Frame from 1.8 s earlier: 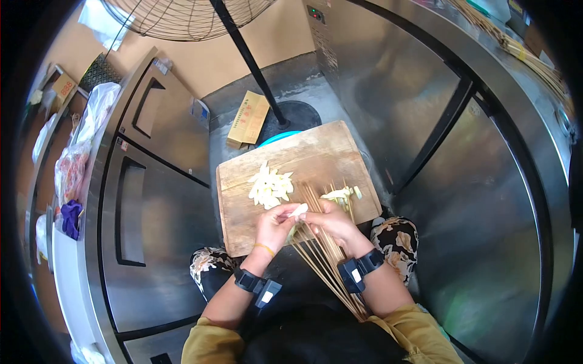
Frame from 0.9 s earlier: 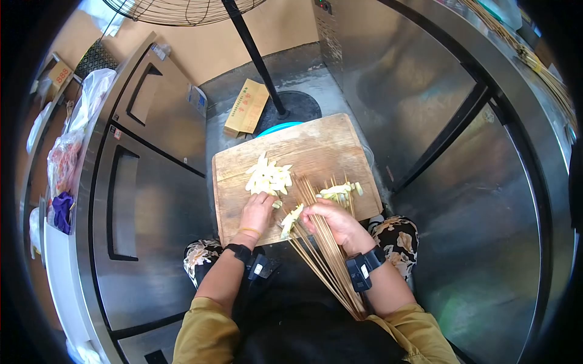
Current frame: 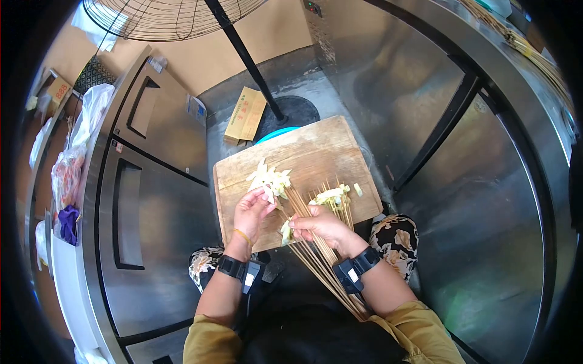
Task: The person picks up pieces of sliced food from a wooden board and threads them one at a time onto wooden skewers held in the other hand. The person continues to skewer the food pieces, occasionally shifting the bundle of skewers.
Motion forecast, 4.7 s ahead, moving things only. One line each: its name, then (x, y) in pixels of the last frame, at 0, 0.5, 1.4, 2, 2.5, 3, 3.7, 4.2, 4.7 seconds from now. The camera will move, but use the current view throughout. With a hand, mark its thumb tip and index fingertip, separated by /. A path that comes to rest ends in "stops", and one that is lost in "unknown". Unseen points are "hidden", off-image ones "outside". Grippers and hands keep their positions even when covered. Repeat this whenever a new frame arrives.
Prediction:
pale vegetable slice: (269, 193) (273, 194) (295, 215) hidden hidden hidden hidden hidden hidden
pale vegetable slice: hidden hidden hidden hidden (270, 190) (277, 193) (274, 192) (274, 189) (282, 193)
left hand: (266, 196)/(268, 188) (273, 201)/(273, 192) (272, 205)/(274, 200) (272, 208)/(277, 201) (266, 191)/(270, 184) (272, 191)/(276, 186) (269, 192)/(273, 184) (271, 192)/(273, 184) (278, 199)/(279, 191)
right hand: (292, 223)/(293, 224) (291, 223)/(294, 224) (303, 212)/(302, 212) (299, 212)/(298, 213) (293, 216)/(296, 215) (290, 218)/(293, 216) (293, 216)/(293, 216) stops

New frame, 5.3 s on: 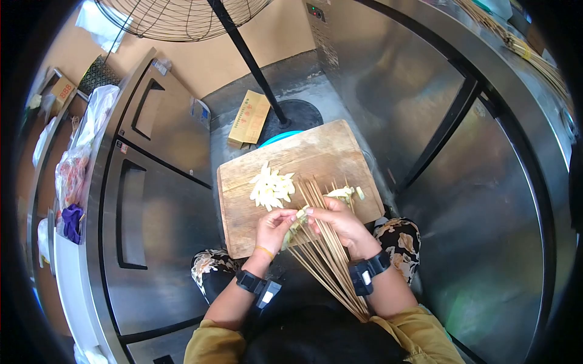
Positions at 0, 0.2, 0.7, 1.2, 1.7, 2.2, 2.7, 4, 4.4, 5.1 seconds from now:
pale vegetable slice: hidden hidden hidden hidden (272, 193) (278, 191) (298, 215) (292, 219) hidden hidden
pale vegetable slice: hidden hidden hidden hidden hidden hidden hidden (263, 193) (271, 194) (274, 191)
left hand: (295, 218)/(297, 213) (300, 218)/(301, 214) (272, 209)/(278, 201) (273, 200)/(274, 197) (266, 195)/(271, 189) (270, 195)/(276, 186) (292, 219)/(298, 211) (263, 194)/(262, 191) (264, 194)/(268, 191) (266, 189)/(272, 187)
right hand: (309, 210)/(308, 211) (309, 212)/(307, 215) (305, 213)/(304, 215) (302, 216)/(303, 217) (298, 218)/(298, 218) (296, 221)/(298, 222) (299, 220)/(300, 220) (301, 218)/(300, 218) (298, 223)/(300, 223) (296, 225)/(296, 225)

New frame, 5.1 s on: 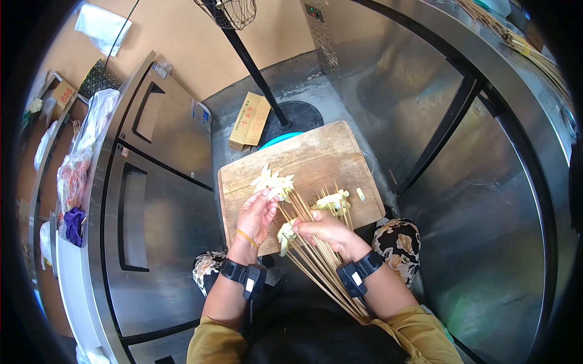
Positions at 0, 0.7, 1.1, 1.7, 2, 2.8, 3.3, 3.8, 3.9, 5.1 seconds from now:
pale vegetable slice: (273, 193) (294, 216) (291, 219) hidden hidden hidden hidden hidden hidden hidden
pale vegetable slice: hidden hidden hidden hidden (265, 200) (268, 195) (288, 213) stops
left hand: (265, 192)/(271, 189) (287, 215)/(293, 213) (263, 207)/(262, 210) (263, 208)/(262, 209) (260, 202)/(264, 195) (268, 197)/(268, 190) (286, 218)/(288, 209) (286, 213)/(289, 207) (262, 197)/(263, 191) (255, 197)/(265, 188)
right hand: (295, 227)/(295, 227) (297, 226)/(299, 225) (303, 217)/(303, 216) (298, 220)/(299, 218) (296, 224)/(295, 222) (295, 226)/(295, 227) (297, 225)/(298, 225) (301, 220)/(300, 219) (303, 218)/(301, 217) (294, 225)/(294, 226)

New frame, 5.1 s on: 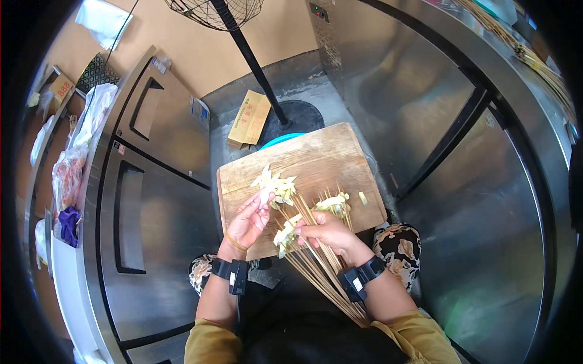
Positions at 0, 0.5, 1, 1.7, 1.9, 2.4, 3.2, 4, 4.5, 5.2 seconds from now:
bundle of wooden skewers: (323, 261) (325, 262) (325, 264) (325, 260) (319, 250) (311, 236) (318, 242) (321, 248) (331, 265) (324, 261)
pile of pale vegetable slices: (275, 185) (275, 185) (275, 185) (275, 185) (275, 185) (282, 184) (262, 185) (264, 190) stops
pale vegetable slice: (265, 197) (275, 196) (281, 202) (294, 216) hidden hidden hidden hidden hidden hidden
left hand: (257, 200)/(266, 190) (269, 202)/(277, 194) (273, 210)/(282, 204) (262, 200)/(262, 197) (258, 191)/(255, 180) (283, 186)/(283, 178) (299, 203)/(317, 183) (284, 198)/(286, 191) (364, 200)/(371, 193) (352, 198)/(359, 198)
right hand: (298, 230)/(297, 230) (298, 230)/(298, 230) (299, 231)/(299, 230) (308, 222)/(309, 223) (305, 221)/(305, 221) (303, 213)/(302, 214) (308, 217)/(306, 217) (305, 219)/(304, 219) (305, 223)/(302, 217) (312, 222)/(307, 221)

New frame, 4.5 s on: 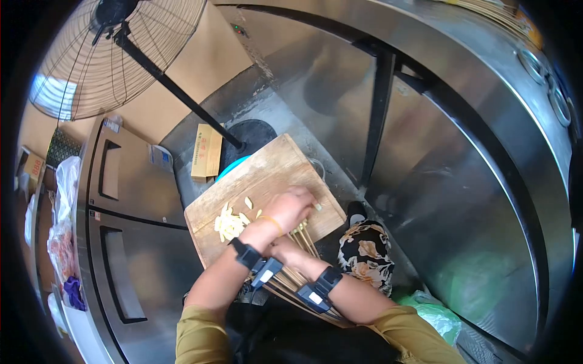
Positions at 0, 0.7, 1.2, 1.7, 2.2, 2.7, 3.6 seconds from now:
bundle of wooden skewers: (293, 280) (287, 278) (280, 279) (280, 281) (279, 288) (288, 283) (282, 288)
short pale vegetable slice: (317, 206) (310, 209) (250, 200) (198, 276) (180, 269) (191, 263) (201, 247)
left hand: (309, 210)/(315, 201) (305, 208)/(312, 206) (249, 205)/(251, 198) (189, 285)/(193, 277) (175, 278)/(176, 271) (186, 272)/(188, 267) (197, 254)/(196, 250)
right hand: (257, 247)/(254, 242) (264, 245)/(261, 244) (259, 251)/(258, 249) (262, 244)/(260, 249) (257, 248)/(255, 251) (266, 242)/(266, 243) (259, 246)/(259, 251)

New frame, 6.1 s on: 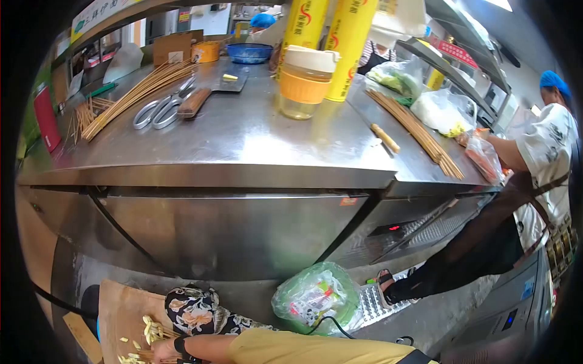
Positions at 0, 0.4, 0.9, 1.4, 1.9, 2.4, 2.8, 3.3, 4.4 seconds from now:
bundle of wooden skewers: (164, 358) (174, 359) outside outside outside outside (181, 363) (176, 362) (164, 363)
short pale vegetable slice: hidden hidden hidden (133, 360) (132, 362) (136, 359) (147, 359) (146, 356) hidden
left hand: outside/(133, 363) outside/(137, 363) (137, 363)/(133, 359) outside/(130, 360) outside/(129, 361) (139, 363)/(133, 358) (150, 363)/(144, 358) (146, 359)/(144, 355) outside/(133, 363)
right hand: (157, 362)/(157, 358) (151, 359)/(154, 360) (147, 360)/(148, 362) (148, 363)/(151, 360) (149, 362)/(151, 361) (148, 361)/(150, 360) (149, 361)/(151, 358) (145, 355)/(146, 355) (144, 356)/(146, 356)

